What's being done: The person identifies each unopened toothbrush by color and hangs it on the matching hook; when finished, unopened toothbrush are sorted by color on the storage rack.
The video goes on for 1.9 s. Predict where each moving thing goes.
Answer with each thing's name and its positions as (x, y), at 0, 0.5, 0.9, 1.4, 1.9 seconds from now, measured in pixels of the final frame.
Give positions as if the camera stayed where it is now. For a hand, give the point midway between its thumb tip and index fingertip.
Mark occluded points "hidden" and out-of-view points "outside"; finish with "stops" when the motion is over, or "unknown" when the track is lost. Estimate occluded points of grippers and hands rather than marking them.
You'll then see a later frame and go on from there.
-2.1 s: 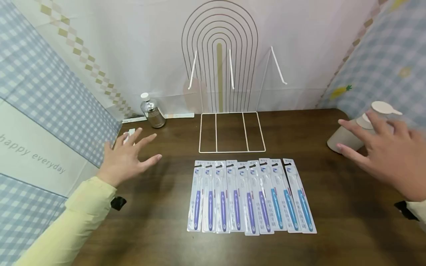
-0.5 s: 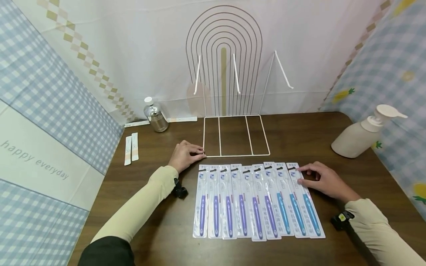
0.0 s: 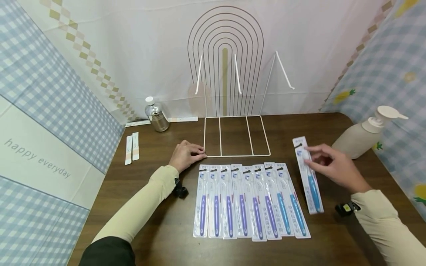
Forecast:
blue toothbrush in package: (308, 175) (296, 120) (282, 114) (274, 87) (274, 82)
right hand: (306, 156) (301, 106) (288, 97) (280, 71) (279, 65)

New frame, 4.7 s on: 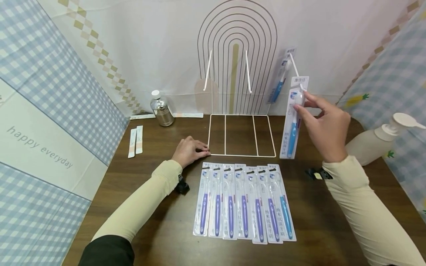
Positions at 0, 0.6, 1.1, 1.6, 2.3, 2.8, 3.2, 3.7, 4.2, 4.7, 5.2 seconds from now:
blue toothbrush in package: (294, 118) (283, 89) (284, 84) (282, 80) (282, 80) (282, 80) (282, 80) (282, 80) (282, 80) (282, 80) hidden
blue toothbrush in package: (282, 202) (282, 202) (282, 202) (282, 202) (282, 202) (282, 201) (288, 183) (308, 129) (297, 122) (285, 93) (283, 88)
right hand: (302, 98) (290, 73) (292, 67) (296, 108) (282, 176) (278, 177) (288, 161) (316, 113) (304, 102) (292, 78) (296, 79)

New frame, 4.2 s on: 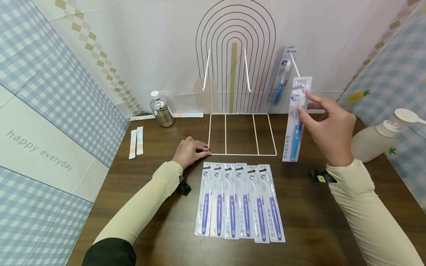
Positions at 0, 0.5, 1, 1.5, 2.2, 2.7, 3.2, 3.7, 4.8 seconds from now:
blue toothbrush in package: (297, 120) (285, 91) (283, 86) (284, 79) stops
purple toothbrush in package: (272, 202) (272, 202) (272, 202) (272, 202) (271, 202) (277, 176) (261, 129) (247, 117) (243, 82)
right hand: (305, 100) (292, 75) (296, 76) (281, 156) (268, 177) (273, 156) (264, 115) (251, 99) (247, 67)

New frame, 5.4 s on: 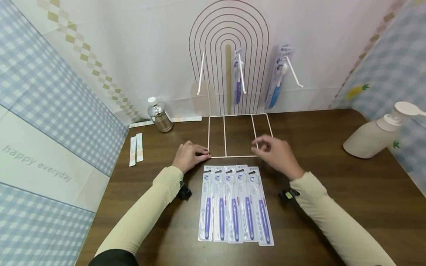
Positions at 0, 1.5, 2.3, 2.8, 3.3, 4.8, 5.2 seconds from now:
purple toothbrush in package: (261, 205) (264, 177) (249, 125) (242, 108) (239, 87) (238, 78) (238, 78)
right hand: (253, 146) (264, 157) (253, 109) (246, 92) (242, 73) (245, 178) (246, 178)

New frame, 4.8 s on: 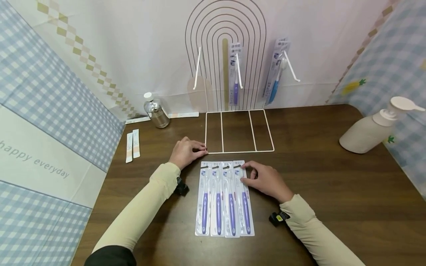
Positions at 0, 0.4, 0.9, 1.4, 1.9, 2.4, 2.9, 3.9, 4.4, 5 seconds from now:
purple toothbrush in package: (244, 198) (245, 199) (249, 180) (246, 135) (244, 121) (240, 114) (236, 93) (234, 78) stops
right hand: (242, 174) (244, 174) (248, 157) (250, 120) (248, 105) (246, 98) (241, 77) (230, 139) (231, 172) (232, 171)

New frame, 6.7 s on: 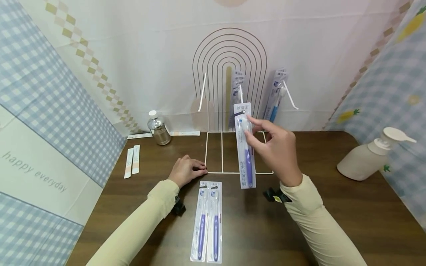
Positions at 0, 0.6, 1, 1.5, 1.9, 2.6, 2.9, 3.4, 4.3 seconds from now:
purple toothbrush in package: (245, 146) (240, 117) (239, 112) (239, 107) stops
purple toothbrush in package: (215, 222) (215, 222) (215, 222) (215, 222) (215, 222) (216, 219) (221, 211) (237, 174) (245, 141)
right hand: (248, 124) (244, 103) (244, 100) (238, 140) (222, 184) (219, 193) (225, 186) (241, 158) (250, 127)

